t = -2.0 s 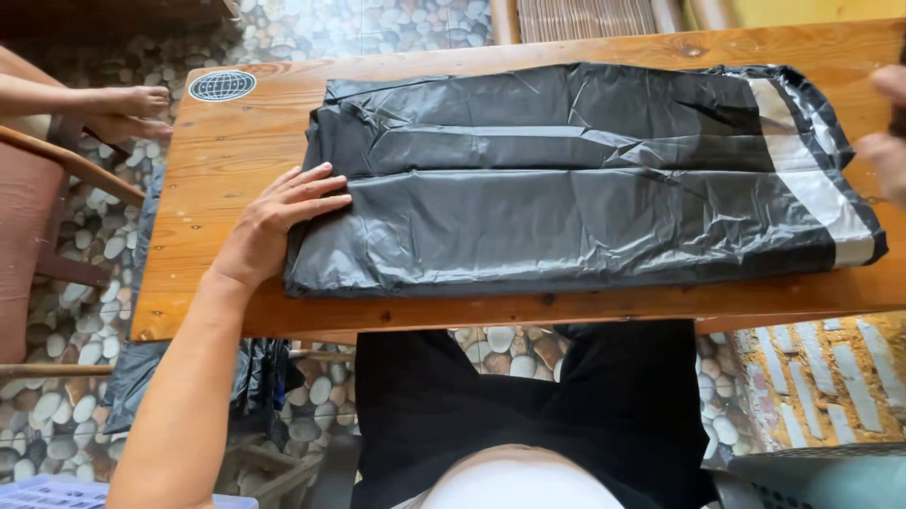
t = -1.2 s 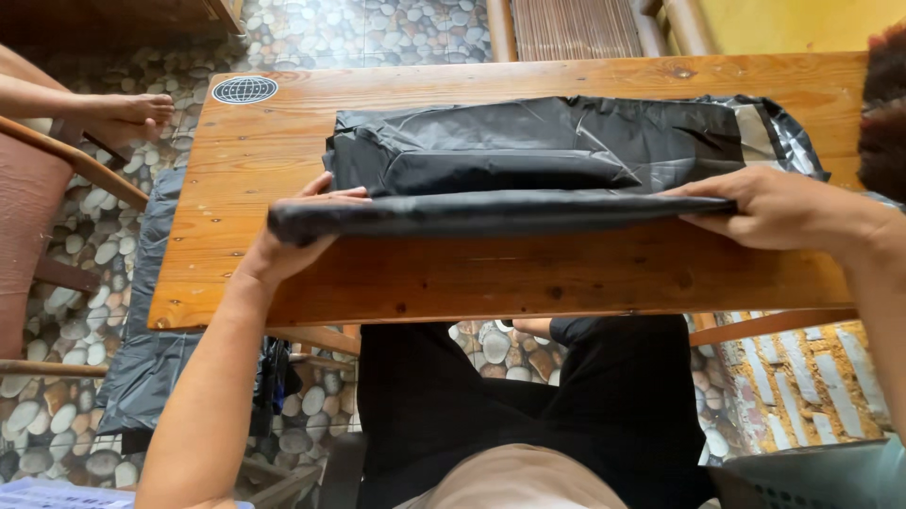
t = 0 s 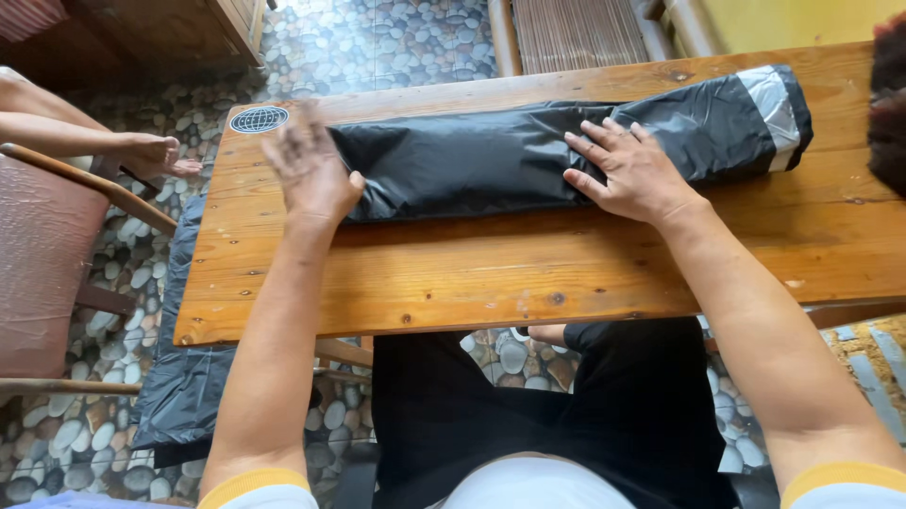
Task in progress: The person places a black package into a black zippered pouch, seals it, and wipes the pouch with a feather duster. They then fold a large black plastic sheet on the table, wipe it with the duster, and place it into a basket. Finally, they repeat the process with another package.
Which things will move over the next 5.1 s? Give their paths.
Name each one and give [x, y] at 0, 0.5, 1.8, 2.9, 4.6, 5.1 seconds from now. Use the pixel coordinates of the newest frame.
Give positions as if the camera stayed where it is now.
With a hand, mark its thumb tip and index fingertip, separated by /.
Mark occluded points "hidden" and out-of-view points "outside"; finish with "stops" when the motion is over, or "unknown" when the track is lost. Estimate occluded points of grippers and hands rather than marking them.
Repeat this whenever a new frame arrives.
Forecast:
feather duster with an orange handle: [889, 124] [889, 124] [871, 89] [416, 233] hidden hidden
left hand: [361, 179]/[312, 109] [467, 164]/[459, 125] [374, 159]/[353, 134] [357, 151]/[353, 133] [362, 155]/[349, 134] [368, 156]/[353, 136]
right hand: [567, 173]/[565, 137] [517, 170]/[523, 127] [880, 131]/[890, 123] [502, 316]/[492, 271] [654, 152]/[664, 128] [380, 190]/[381, 155]

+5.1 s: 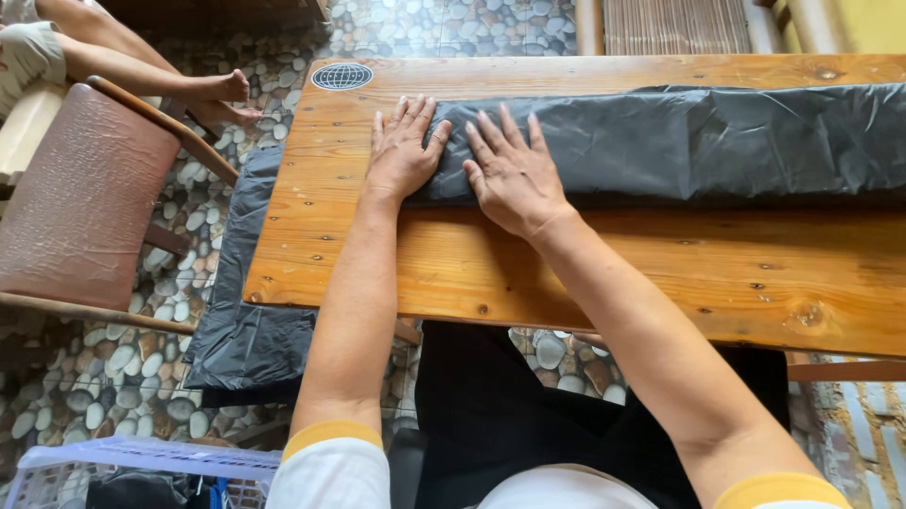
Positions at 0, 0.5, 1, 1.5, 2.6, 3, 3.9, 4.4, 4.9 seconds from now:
black plastic sheet with a silver stripe: [679, 146] [679, 146] [679, 146] [679, 146] [679, 146] [679, 146] [709, 136] [715, 138] [719, 138]
left hand: [449, 126]/[434, 102] [487, 137]/[481, 107] [491, 148]/[479, 114] [565, 113]/[514, 78] [495, 122]/[474, 91] [468, 110]/[443, 76] [435, 121]/[429, 129] [492, 154]/[465, 131] [492, 168]/[480, 121]
right hand: [462, 164]/[467, 126] [493, 158]/[491, 122] [784, 125]/[805, 89] [809, 128]/[833, 96] [570, 134]/[555, 110] [484, 157]/[479, 122] [484, 154]/[479, 125] [485, 155]/[480, 123] [501, 136]/[496, 108]

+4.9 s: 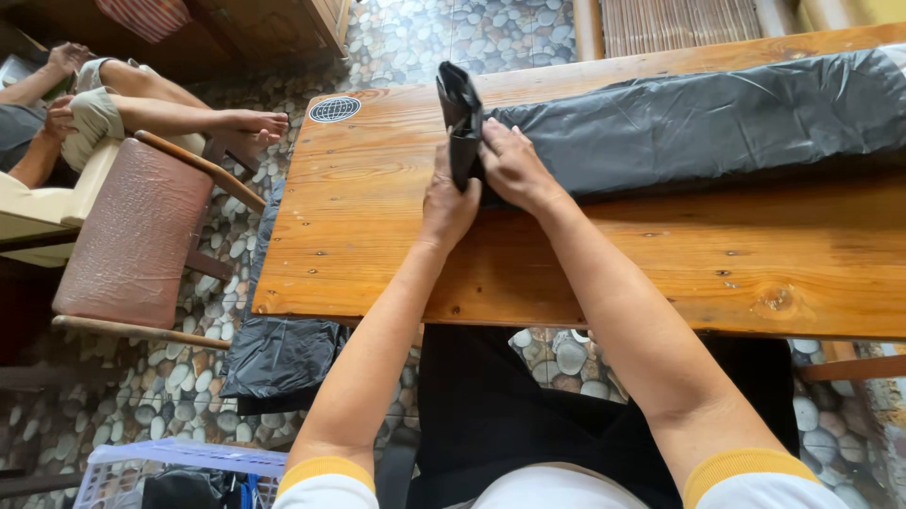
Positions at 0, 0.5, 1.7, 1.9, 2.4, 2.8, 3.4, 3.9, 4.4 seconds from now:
black plastic sheet with a silver stripe: [679, 130] [683, 126] [704, 143] [701, 140] [706, 144] [707, 148] [706, 144] [699, 137] [712, 139]
left hand: [473, 180]/[457, 138] [476, 180]/[491, 141] [503, 138]/[485, 99] [506, 137]/[494, 94] [513, 144]/[509, 107] [502, 147]/[496, 106] [500, 139]/[480, 134] [516, 138]/[499, 128] [534, 152]/[498, 120]
right hand: [477, 149]/[472, 124] [515, 112]/[516, 86] [525, 119]/[532, 89] [551, 105]/[565, 71] [530, 109]/[539, 71] [485, 138]/[505, 114] [502, 130]/[508, 103] [527, 116]/[517, 88] [527, 138]/[520, 106]

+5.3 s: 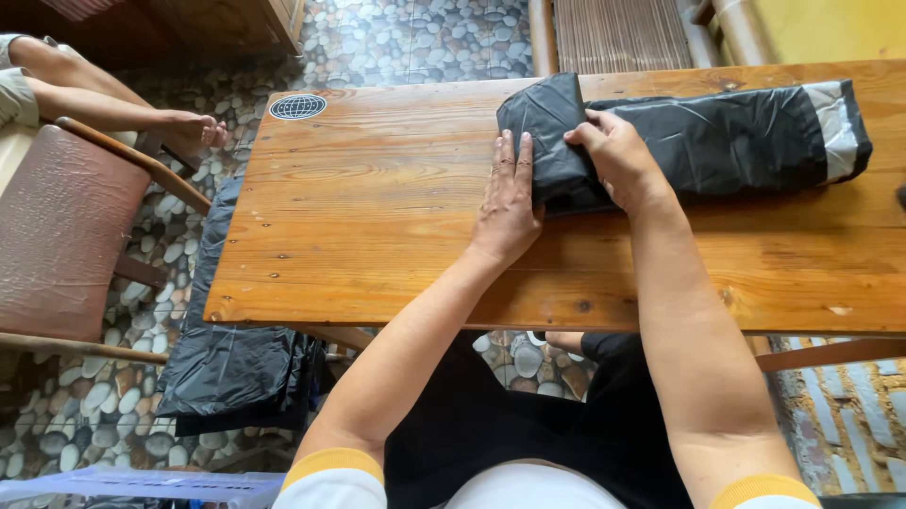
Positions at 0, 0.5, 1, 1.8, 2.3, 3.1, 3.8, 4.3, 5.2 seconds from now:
black plastic sheet with a silver stripe: [687, 144] [682, 153] [677, 155] [669, 154] [657, 150] [641, 158] [654, 154] [657, 157] [592, 168]
left hand: [539, 208]/[525, 136] [515, 209]/[528, 147] [533, 198]/[527, 153] [575, 154]/[567, 127] [578, 162]/[562, 142] [572, 163]/[575, 130] stops
right hand: [567, 128]/[578, 109] [566, 159]/[566, 122] [562, 163]/[560, 130] [581, 176]/[586, 141] [585, 176]/[589, 145] [767, 161]/[810, 143] [722, 144]/[751, 155] [727, 143]/[762, 131] [633, 197]/[653, 126]

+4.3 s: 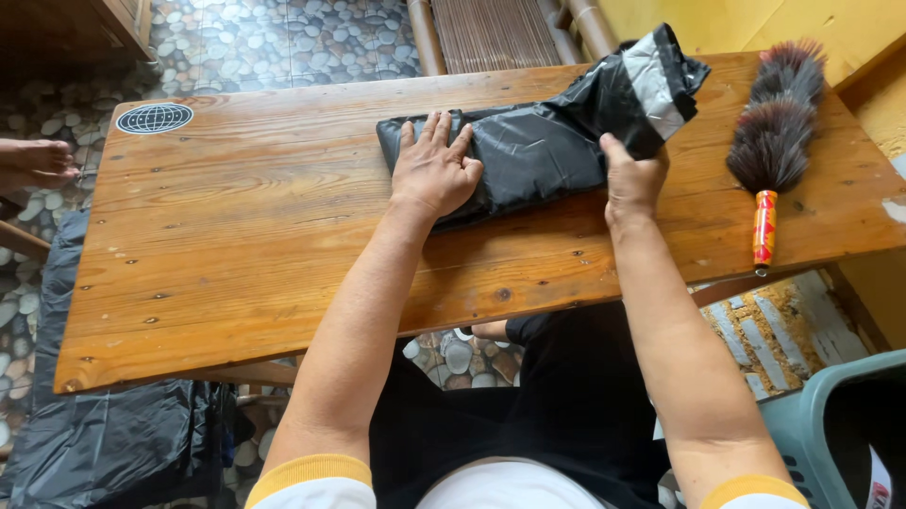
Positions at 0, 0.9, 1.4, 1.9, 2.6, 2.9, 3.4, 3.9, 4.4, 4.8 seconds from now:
black plastic sheet with a silver stripe: [545, 148] [490, 163] [487, 162] [489, 160] [494, 160] [497, 157] [501, 154] [480, 145] [448, 143] [445, 148]
left hand: [471, 160]/[470, 128] [471, 162]/[469, 127] [477, 168]/[511, 126] [482, 169]/[514, 150] [487, 168]/[506, 162] [487, 167]/[506, 160] [486, 169]/[504, 159] [481, 167]/[474, 151] [437, 124]/[432, 111] [407, 81]/[410, 96]
right hand: [600, 132]/[625, 120] [530, 187]/[538, 119] [516, 198]/[527, 134] [503, 196]/[513, 147] [561, 168]/[597, 163] [556, 163]/[593, 160] [528, 163]/[557, 160] [516, 174]/[554, 119] [494, 194]/[476, 142] [482, 197]/[447, 158]

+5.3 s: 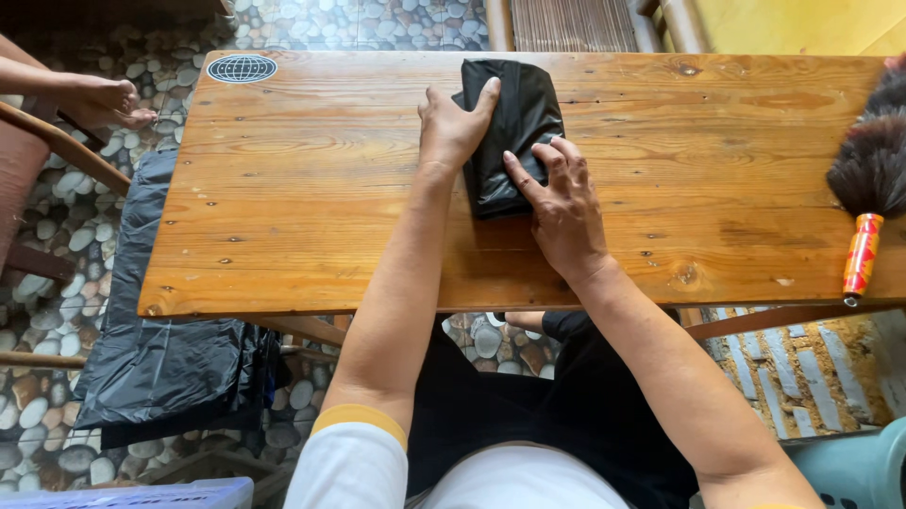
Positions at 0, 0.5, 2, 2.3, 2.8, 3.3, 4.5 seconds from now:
black plastic sheet with a silver stripe: [512, 137] [519, 123] [543, 162] [543, 166] [541, 165] [540, 166] [530, 104]
left hand: [495, 78]/[433, 89] [492, 73]/[470, 76] [527, 124]/[484, 127] [520, 129]/[483, 131] [485, 114]/[484, 137] [486, 117]/[489, 136] [481, 100]/[465, 128]
right hand: [558, 196]/[508, 155] [552, 189]/[535, 148] [602, 139]/[615, 120] [617, 113]/[600, 138] [613, 114]/[597, 147] [620, 114]/[599, 144] [558, 123]/[564, 124]

